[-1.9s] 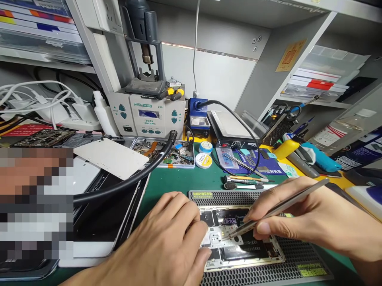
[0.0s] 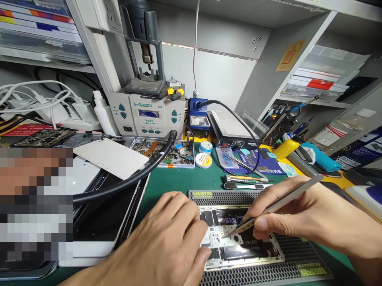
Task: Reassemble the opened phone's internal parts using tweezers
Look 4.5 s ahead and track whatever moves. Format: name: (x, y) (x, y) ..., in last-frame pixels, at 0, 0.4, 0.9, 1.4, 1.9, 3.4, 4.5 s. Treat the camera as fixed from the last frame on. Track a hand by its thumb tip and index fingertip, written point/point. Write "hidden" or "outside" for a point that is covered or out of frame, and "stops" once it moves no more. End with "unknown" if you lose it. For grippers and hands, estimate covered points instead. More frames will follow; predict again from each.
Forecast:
metal tweezers: (273, 207) (276, 209) (276, 208) (273, 208) (271, 207) (265, 202) (271, 204)
right hand: (258, 236)/(252, 223) (256, 237)/(249, 224) (256, 235)/(250, 226) (260, 234)/(250, 222) (258, 235)/(250, 223) (253, 220)/(248, 212) (253, 227)/(248, 219)

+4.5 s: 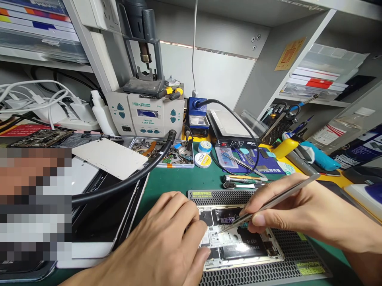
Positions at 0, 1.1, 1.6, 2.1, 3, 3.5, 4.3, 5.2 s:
metal tweezers: (270, 203) (272, 204) (275, 209) (277, 209) (288, 188) (254, 182) (255, 180) (255, 177)
left hand: (198, 238)/(198, 244) (213, 247)/(203, 234) (213, 246)/(202, 234) (202, 240)/(201, 245) (199, 237)/(200, 242) (199, 238)/(200, 241) stops
right hand: (252, 227)/(247, 218) (251, 227)/(247, 222) (253, 231)/(248, 226) (254, 231)/(248, 223) (254, 202)/(252, 198) (228, 186)/(226, 182) (229, 185)/(227, 179) (229, 181)/(228, 179)

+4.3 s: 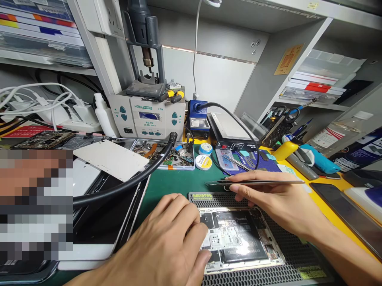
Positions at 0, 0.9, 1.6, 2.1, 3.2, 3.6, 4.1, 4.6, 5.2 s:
metal tweezers: (255, 183) (256, 180) (254, 178) (255, 180) (274, 214) (274, 215) (275, 213) (282, 211) (282, 215)
right hand: (230, 187)/(227, 182) (230, 184)/(229, 182) (229, 180)/(230, 180) (229, 182)/(229, 182) (247, 233)/(243, 228) (246, 233)/(240, 229) (250, 232)/(246, 226) (258, 234)/(252, 225) (256, 238)/(249, 228)

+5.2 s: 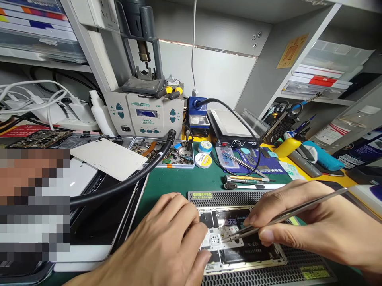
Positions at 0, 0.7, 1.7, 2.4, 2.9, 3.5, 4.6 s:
right hand: (257, 238)/(250, 229) (255, 238)/(249, 229) (260, 240)/(251, 227) (264, 243)/(255, 227) (259, 242)/(252, 228) (258, 237)/(251, 226) (254, 235)/(249, 226)

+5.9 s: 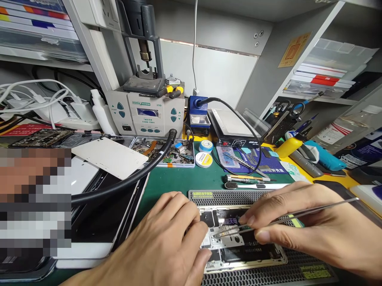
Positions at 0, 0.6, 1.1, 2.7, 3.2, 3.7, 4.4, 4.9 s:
metal tweezers: (285, 217) (285, 217) (289, 213) hidden (345, 142) (351, 142) (293, 145) (245, 175)
left hand: (199, 241)/(200, 243) (200, 240)/(200, 244) (214, 253)/(208, 238) (191, 214)/(180, 243) unknown
right hand: (256, 243)/(249, 234) (256, 244)/(249, 236) (258, 237)/(253, 225) unknown

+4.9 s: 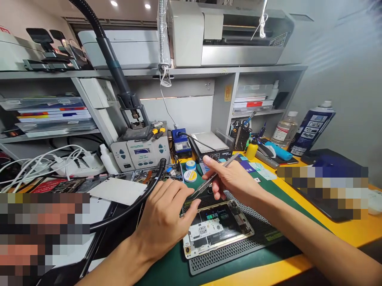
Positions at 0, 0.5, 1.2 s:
left hand: (196, 199)/(195, 195) (193, 196)/(194, 196) (195, 190)/(192, 201)

